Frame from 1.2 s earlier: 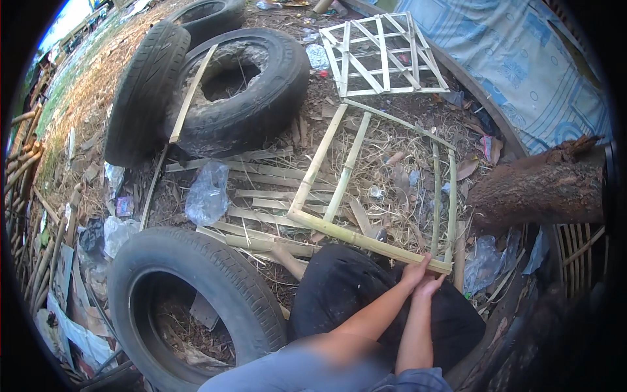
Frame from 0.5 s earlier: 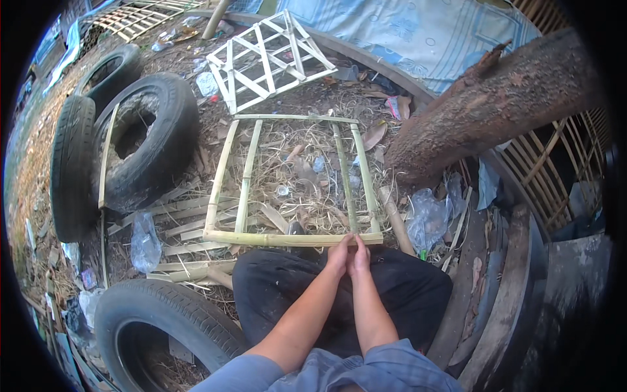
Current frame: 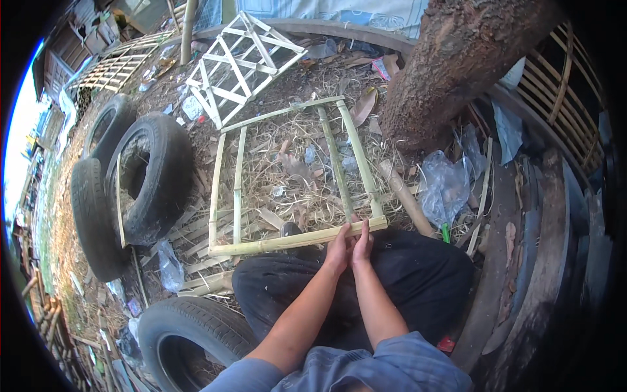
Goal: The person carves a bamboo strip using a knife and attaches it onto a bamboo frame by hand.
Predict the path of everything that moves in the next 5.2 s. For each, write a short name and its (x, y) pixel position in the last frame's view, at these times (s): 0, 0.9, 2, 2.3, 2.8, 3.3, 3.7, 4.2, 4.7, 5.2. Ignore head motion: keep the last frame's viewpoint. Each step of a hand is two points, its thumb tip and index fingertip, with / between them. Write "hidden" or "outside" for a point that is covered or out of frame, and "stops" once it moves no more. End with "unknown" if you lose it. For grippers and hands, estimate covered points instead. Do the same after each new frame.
rectangular bamboo frame: (292, 174) (291, 161) (296, 134) (295, 132) (300, 131) (317, 130) (309, 131) (305, 139) (301, 137) (298, 138)
left hand: (346, 223)/(353, 227) (328, 218)/(337, 219) (334, 181)/(341, 184) (329, 181)/(334, 186) (349, 200)/(343, 192) (378, 229)/(378, 210) (366, 207)/(364, 189) (355, 212)/(346, 185) (333, 202)/(327, 184) (343, 194)/(327, 188)
right hand: (368, 221)/(353, 215) (352, 218)/(355, 208) (357, 181)/(357, 176) (346, 176)/(347, 173) (364, 164)/(362, 165) (372, 163)/(370, 166) (373, 164)/(370, 165) (362, 181)/(361, 182) (349, 192)/(350, 188) (355, 196)/(356, 189)

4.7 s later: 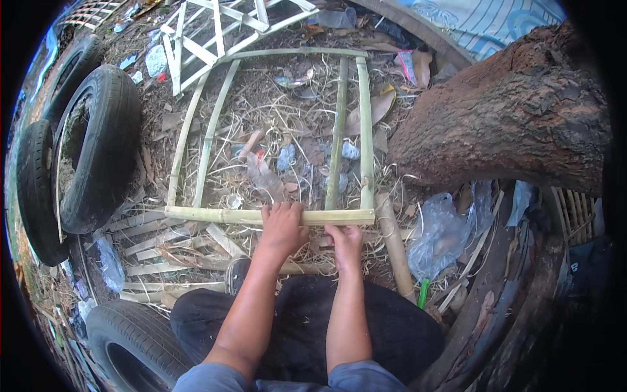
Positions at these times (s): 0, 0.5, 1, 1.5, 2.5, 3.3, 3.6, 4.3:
rectangular bamboo frame: (279, 132) (275, 132) (275, 134) (270, 135) (262, 138) (276, 136) stops
left hand: (304, 231)/(300, 206) (319, 226)/(300, 209) (318, 223)/(300, 216) (322, 223)/(300, 218) (325, 221)/(317, 212) (321, 224)/(318, 210) (319, 225)/(326, 204) (314, 230)/(326, 209)
right hand: (327, 223)/(329, 216) (333, 225)/(336, 215) (331, 221)/(331, 217) (334, 224)/(334, 225) (341, 226)/(342, 225) (332, 227)/(334, 225) stops

